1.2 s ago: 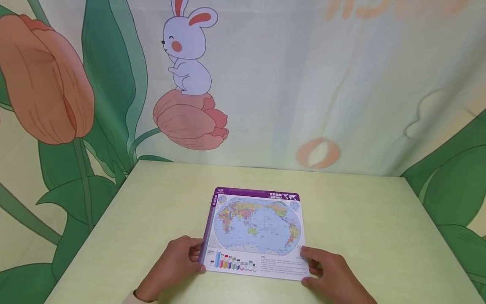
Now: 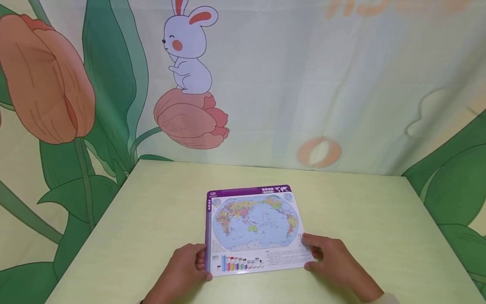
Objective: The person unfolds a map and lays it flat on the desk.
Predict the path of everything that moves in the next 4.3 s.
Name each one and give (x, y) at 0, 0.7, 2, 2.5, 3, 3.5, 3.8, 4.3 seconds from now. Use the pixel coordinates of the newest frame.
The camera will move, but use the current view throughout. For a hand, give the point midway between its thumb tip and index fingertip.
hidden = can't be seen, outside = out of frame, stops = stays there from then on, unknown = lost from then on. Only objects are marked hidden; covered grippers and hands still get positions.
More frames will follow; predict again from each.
left hand: (213, 256) (213, 257) (210, 255) (206, 224) (206, 200) (210, 192) stops
right hand: (299, 245) (299, 244) (295, 234) (262, 252) (231, 267) (218, 269) stops

